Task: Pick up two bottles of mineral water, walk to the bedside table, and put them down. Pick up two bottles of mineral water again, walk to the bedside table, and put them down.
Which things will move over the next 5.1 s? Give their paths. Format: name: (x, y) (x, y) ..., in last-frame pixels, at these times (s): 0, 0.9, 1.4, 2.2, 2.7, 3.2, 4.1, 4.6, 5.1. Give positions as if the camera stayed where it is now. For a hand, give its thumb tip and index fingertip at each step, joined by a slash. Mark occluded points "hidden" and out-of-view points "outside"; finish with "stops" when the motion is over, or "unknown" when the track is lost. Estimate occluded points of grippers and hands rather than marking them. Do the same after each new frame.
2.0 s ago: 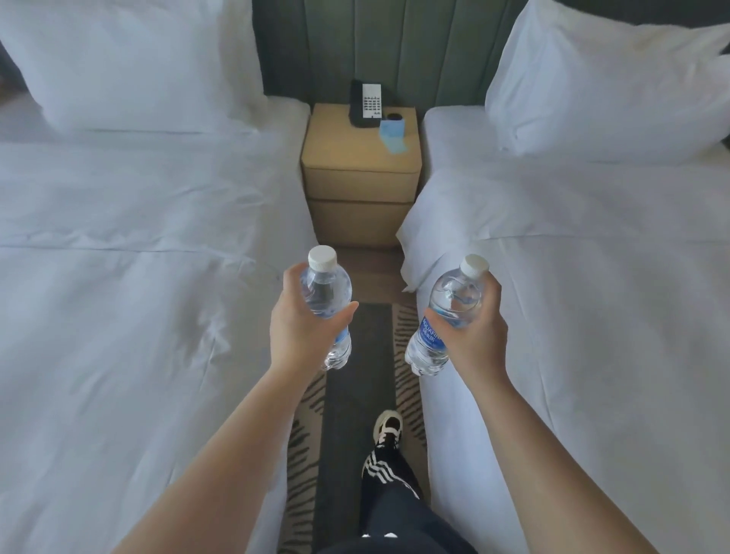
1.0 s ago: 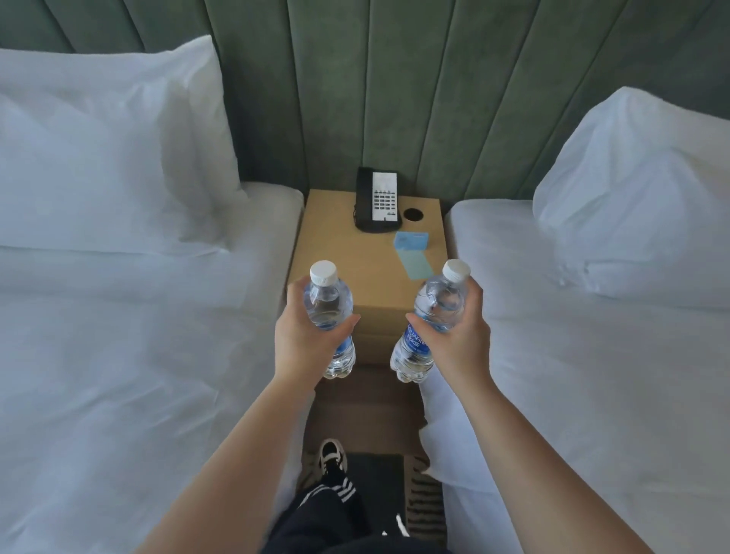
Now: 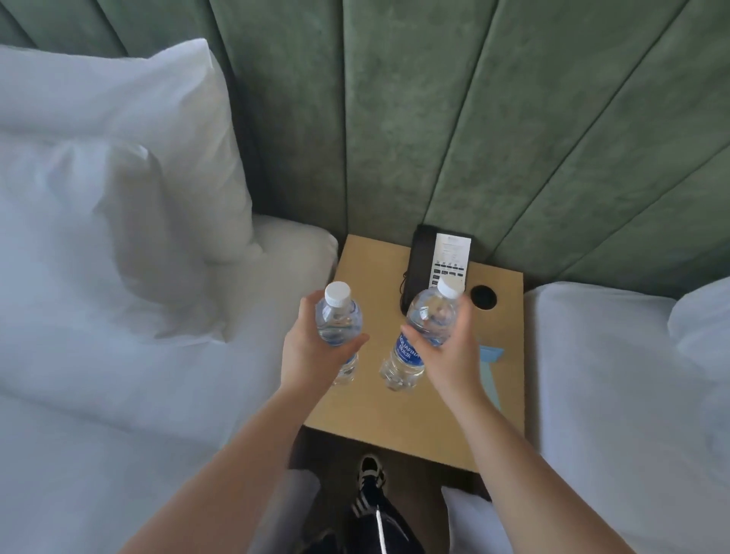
blue-label water bottle: (340, 331) (353, 253) (353, 257) (348, 266) (348, 266) hidden hidden hidden hidden
blue-label water bottle: (423, 332) (386, 257) (386, 258) (382, 267) (382, 267) hidden hidden hidden hidden
left hand: (368, 338)/(331, 296) (370, 262)/(349, 238) (369, 266)/(338, 237) (396, 322)/(383, 283) (575, 515)/(569, 449) outside unknown
right hand: (400, 326)/(442, 292) (372, 262)/(394, 237) (371, 262)/(403, 237) (469, 334)/(477, 319) outside unknown

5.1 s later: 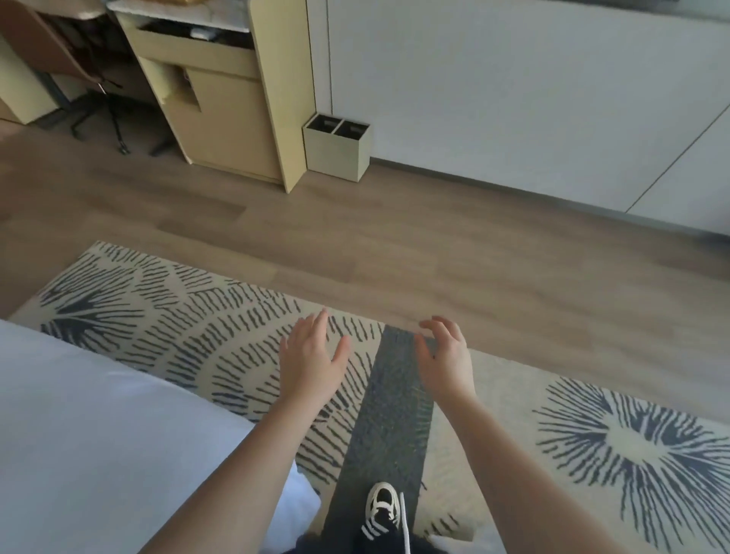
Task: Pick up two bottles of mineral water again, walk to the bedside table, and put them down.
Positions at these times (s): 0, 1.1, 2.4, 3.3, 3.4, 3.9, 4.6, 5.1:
left hand: (346, 333)/(324, 307) (220, 136)/(200, 133) (157, 27)/(149, 24) outside outside outside outside outside
right hand: (419, 330)/(419, 322) (250, 125)/(250, 124) (192, 37)/(196, 39) outside outside outside outside outside

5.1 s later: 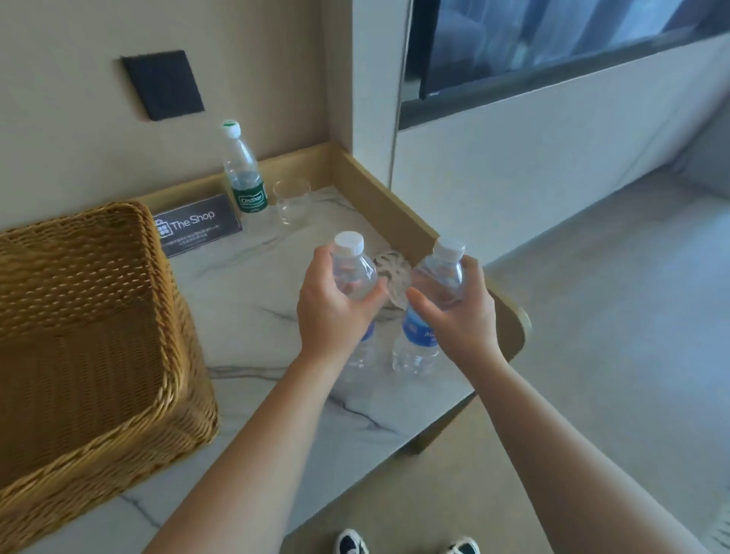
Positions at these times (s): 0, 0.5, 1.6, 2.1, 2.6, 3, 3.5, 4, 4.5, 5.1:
blue-label water bottle: (355, 299) (689, 409) outside outside outside outside hidden hidden hidden hidden
blue-label water bottle: (430, 308) outside outside outside hidden hidden hidden hidden hidden hidden
left hand: (386, 277)/(351, 255) outside outside outside outside unknown
right hand: (406, 293)/(439, 259) outside unknown

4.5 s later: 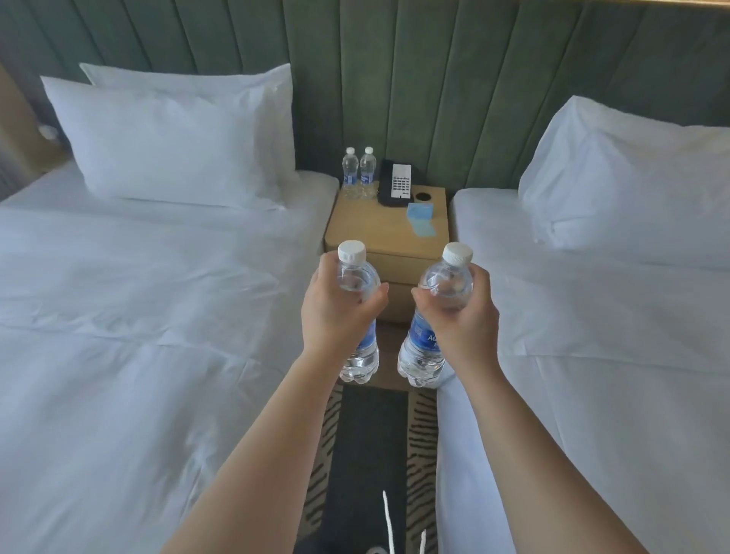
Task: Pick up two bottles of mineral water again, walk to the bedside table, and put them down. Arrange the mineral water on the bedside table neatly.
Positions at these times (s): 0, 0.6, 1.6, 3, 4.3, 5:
blue-label water bottle: (350, 171) (350, 171) (350, 171) (350, 171) (356, 159) (356, 157)
blue-label water bottle: (356, 313) (356, 192) (368, 168) (364, 185) stops
blue-label water bottle: (436, 315) (400, 195) (395, 172) (387, 189) stops
left hand: (384, 284)/(353, 264) (373, 173)/(355, 164) (381, 162)/(368, 152) (350, 151)/(340, 145) (363, 150)/(350, 148) (354, 141)/(353, 156)
right hand: (417, 290)/(454, 262) (386, 173)/(409, 163) (385, 163)/(396, 156) (373, 147)/(381, 146) (369, 156)/(374, 146) (378, 143)/(382, 145)

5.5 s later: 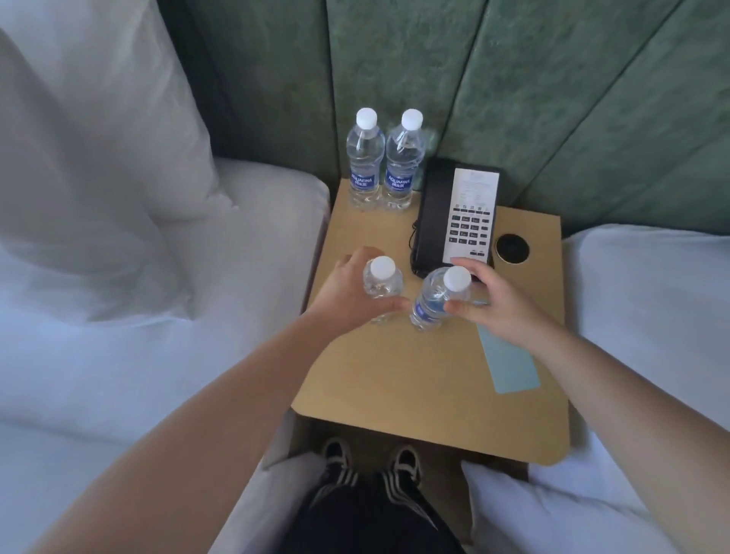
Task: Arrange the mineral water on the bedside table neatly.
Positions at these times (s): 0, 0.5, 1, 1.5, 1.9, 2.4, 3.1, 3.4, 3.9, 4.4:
blue-label water bottle: (382, 288) (371, 286) (372, 287) (374, 283) (409, 251) (545, 176) (531, 178) stops
blue-label water bottle: (439, 297) (441, 298) (441, 298) (444, 302) (484, 285) (608, 196) (568, 185) stops
left hand: (414, 303)/(383, 257) (384, 290)/(384, 240) (391, 295)/(371, 237) (399, 291)/(378, 251) (443, 244)/(406, 211) (606, 149)/(550, 137) (565, 178)/(520, 154) (565, 175)/(526, 161) stops
right hand: (440, 302)/(446, 260) (434, 297)/(450, 276) (433, 295)/(455, 278) (424, 313)/(452, 277) (482, 273)/(498, 255) (625, 173)/(640, 156) (570, 179)/(598, 156) (575, 178)/(601, 168) (587, 177)/(597, 167) (573, 175)/(596, 165)

